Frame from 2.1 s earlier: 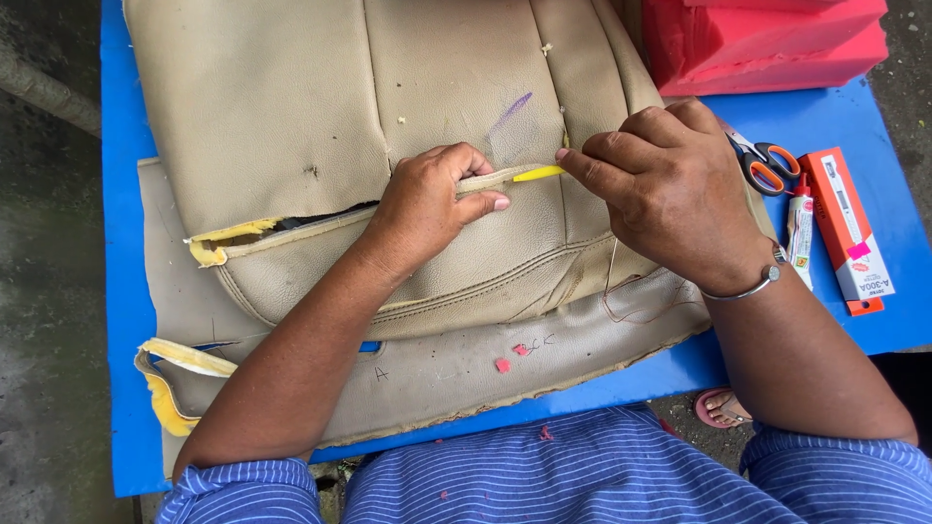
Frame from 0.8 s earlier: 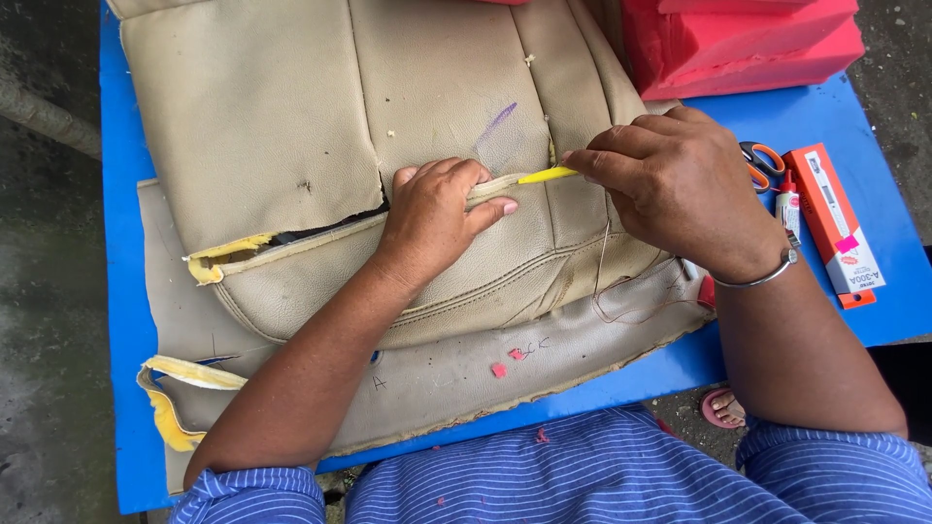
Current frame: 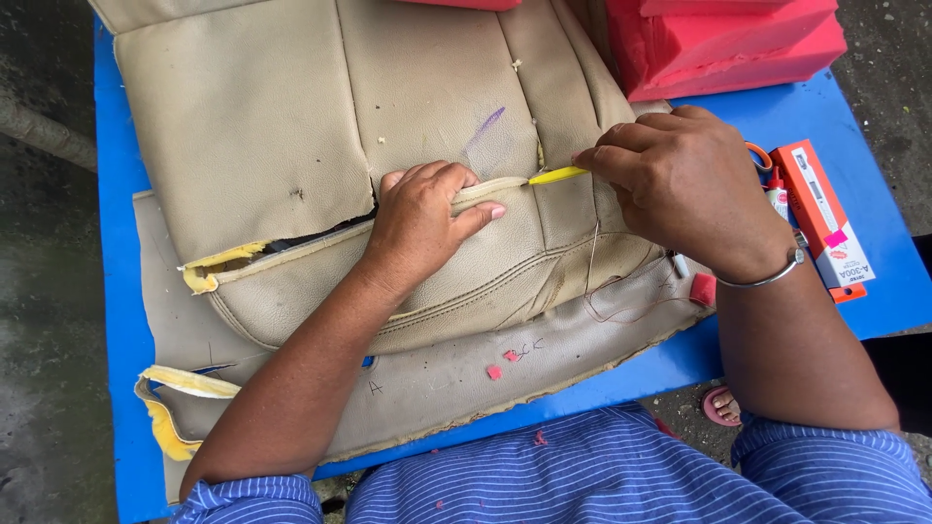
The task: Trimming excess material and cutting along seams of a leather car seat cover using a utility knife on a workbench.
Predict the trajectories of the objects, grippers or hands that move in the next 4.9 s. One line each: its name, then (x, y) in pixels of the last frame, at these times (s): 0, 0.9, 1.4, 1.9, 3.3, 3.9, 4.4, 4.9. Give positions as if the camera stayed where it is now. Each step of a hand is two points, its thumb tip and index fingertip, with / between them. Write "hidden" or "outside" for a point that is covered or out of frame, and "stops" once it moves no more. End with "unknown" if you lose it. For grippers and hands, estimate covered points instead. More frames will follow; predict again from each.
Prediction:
yellow utility knife: (564, 173) (509, 188) (517, 184) (546, 169) (480, 194) (479, 192) (476, 197) (486, 195)
left hand: (502, 213)/(475, 192) (463, 225)/(449, 215) (462, 226)/(450, 213) (447, 224)/(421, 225) (432, 230)/(417, 219) stops
right hand: (622, 160)/(574, 156) (558, 173)/(518, 170) (571, 170)/(528, 167) (588, 148)/(560, 150) (523, 181)/(489, 178) (527, 172)/(490, 175) (519, 179)/(484, 177) (534, 180)/(495, 178)

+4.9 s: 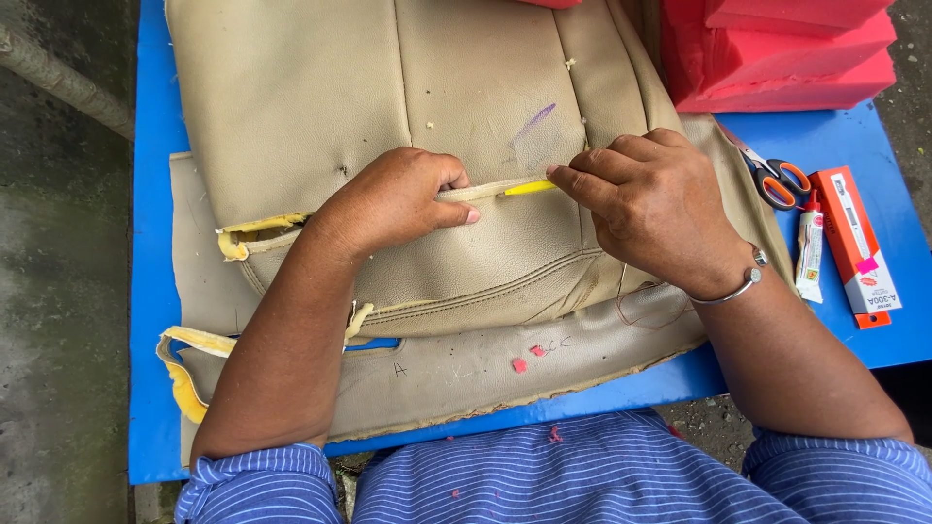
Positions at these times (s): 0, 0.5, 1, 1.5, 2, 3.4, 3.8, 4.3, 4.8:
yellow utility knife: (537, 186) (557, 180) (513, 191) (512, 193) (530, 187) (538, 232) (560, 161) (544, 177) (543, 179)
beige leather car seat cover: (430, 144) (430, 142) (427, 145) (428, 145) (429, 142) (432, 122) (432, 131) stops
left hand: (473, 220)/(458, 207) (473, 220)/(459, 206) (446, 212)/(440, 207) (446, 215)/(440, 203) (443, 215)/(439, 204) (479, 177)/(469, 190) stops
right hand: (588, 175)/(549, 170) (616, 165)/(570, 163) (559, 179)/(526, 173) (565, 184)/(524, 175) (575, 174)/(542, 171) (558, 227)/(538, 224) (588, 161)/(579, 155) (572, 170)/(563, 169) (585, 169)/(563, 173)

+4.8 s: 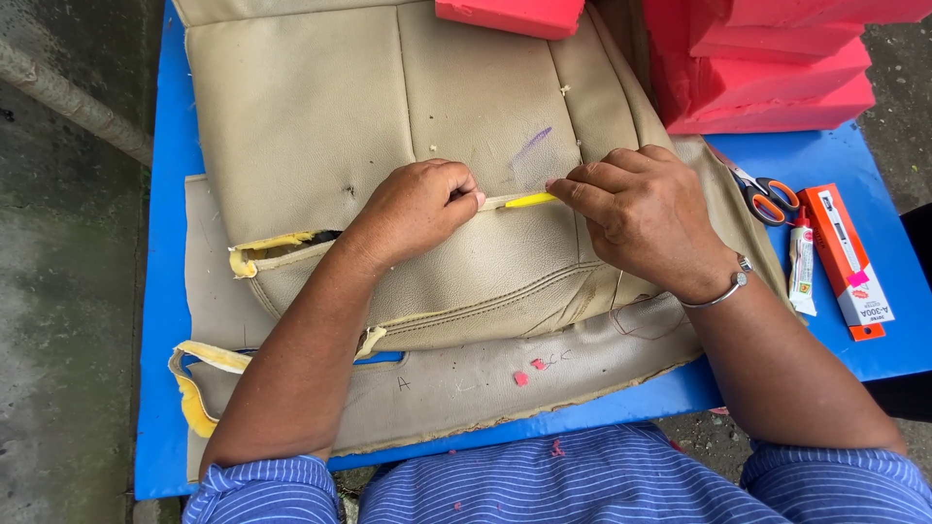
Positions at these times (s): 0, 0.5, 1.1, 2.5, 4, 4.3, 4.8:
yellow utility knife: (537, 198) (592, 192) (644, 137) (626, 190) (638, 184) (625, 190) (610, 192)
beige leather car seat cover: (431, 159) (431, 158) (439, 137) (437, 159) stops
left hand: (476, 195)/(463, 206) (475, 196)/(466, 206) (583, 206)/(556, 187) (563, 223)/(552, 197) (565, 216)/(548, 174) (545, 209)/(543, 196) (543, 211)/(542, 199)
right hand: (577, 188)/(556, 193) (633, 181)/(622, 189) (683, 130)/(666, 118) (648, 179)/(637, 172) (661, 175)/(654, 169) (643, 182)/(633, 173) (635, 182)/(619, 182)

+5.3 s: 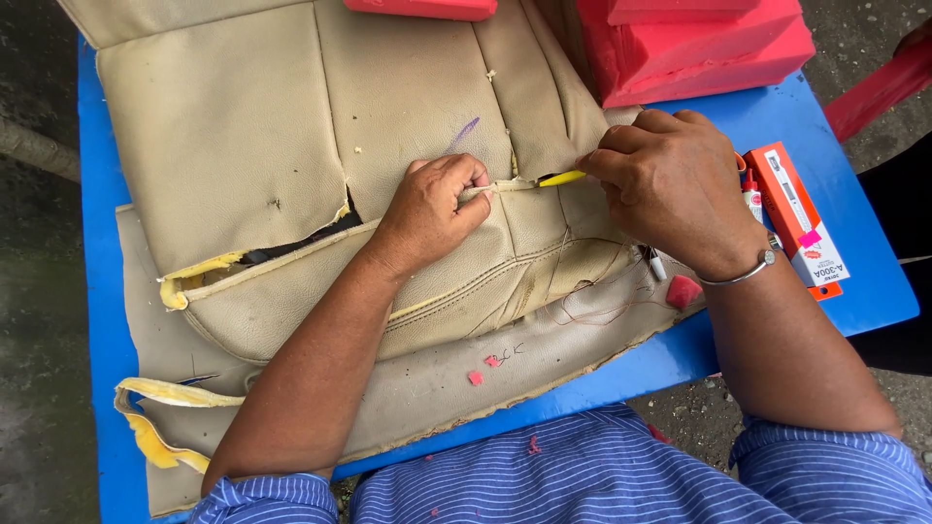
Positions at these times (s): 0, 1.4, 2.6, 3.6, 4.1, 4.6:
yellow utility knife: (568, 176) (581, 175) (599, 143) (494, 187) (502, 190) (506, 181)
left hand: (484, 199)/(481, 188) (485, 200)/(480, 189) (478, 201)/(464, 187) (449, 204)/(437, 206) stops
right hand: (615, 167)/(581, 165) (619, 156)/(594, 160) (630, 137)/(618, 119) (519, 179)/(511, 182) (537, 179)/(527, 191) (535, 172)/(525, 175)

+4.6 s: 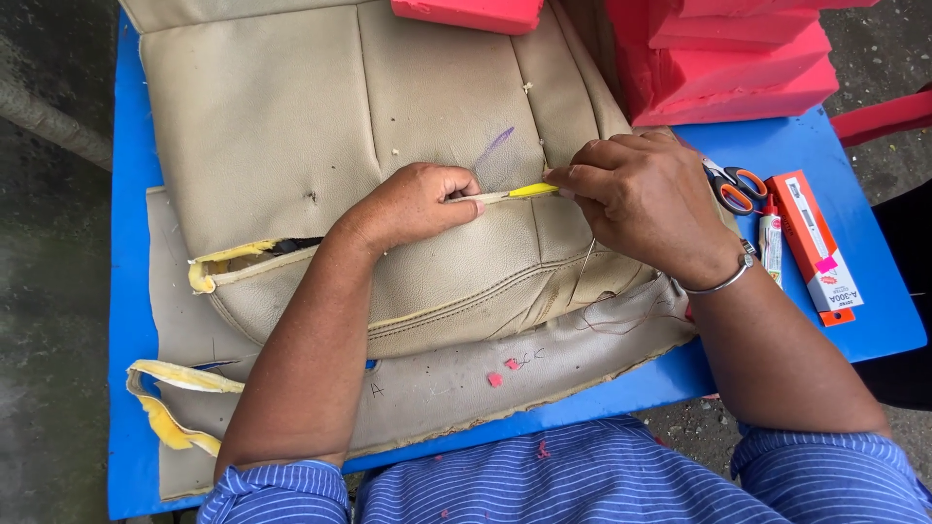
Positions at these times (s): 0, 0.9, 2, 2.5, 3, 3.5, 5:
yellow utility knife: (540, 189) (562, 189) (498, 198) (503, 203) (501, 195) (510, 200) (486, 206)
left hand: (476, 208)/(463, 210) (475, 207)/(466, 210) (452, 217)/(447, 211) stops
right hand: (568, 182)/(559, 185) (601, 180)/(587, 189) (526, 197)/(511, 193) (546, 195)/(521, 201) (536, 194)/(516, 193) (555, 193)/(532, 199) (530, 197)/(504, 204)

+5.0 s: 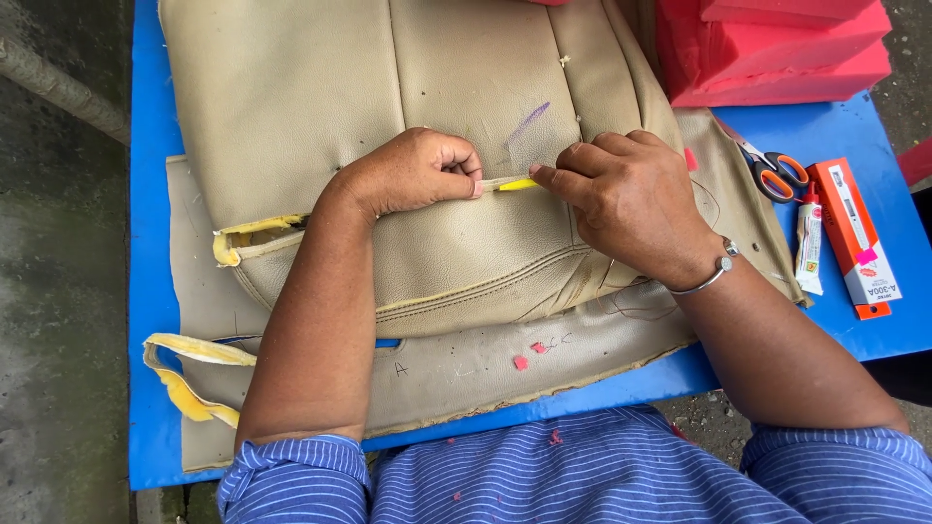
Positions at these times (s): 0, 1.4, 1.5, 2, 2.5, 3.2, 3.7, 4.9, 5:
yellow utility knife: (523, 183) (503, 163) (497, 166) (479, 191) (469, 196) (528, 185) (432, 195) (449, 197) (436, 191)
left hand: (478, 196)/(471, 193) (460, 190)/(450, 184) (455, 200)/(447, 195) (440, 213)/(437, 193) (440, 213)/(438, 195) (438, 213)/(437, 195) (414, 228)/(399, 212) stops
right hand: (570, 175)/(542, 182) (552, 155)/(510, 145) (533, 167)/(517, 160) (518, 188)/(494, 187) (512, 195)/(487, 197) (578, 177)/(554, 187) (488, 189)/(439, 180) (494, 188)/(473, 193) (480, 180)/(459, 187)

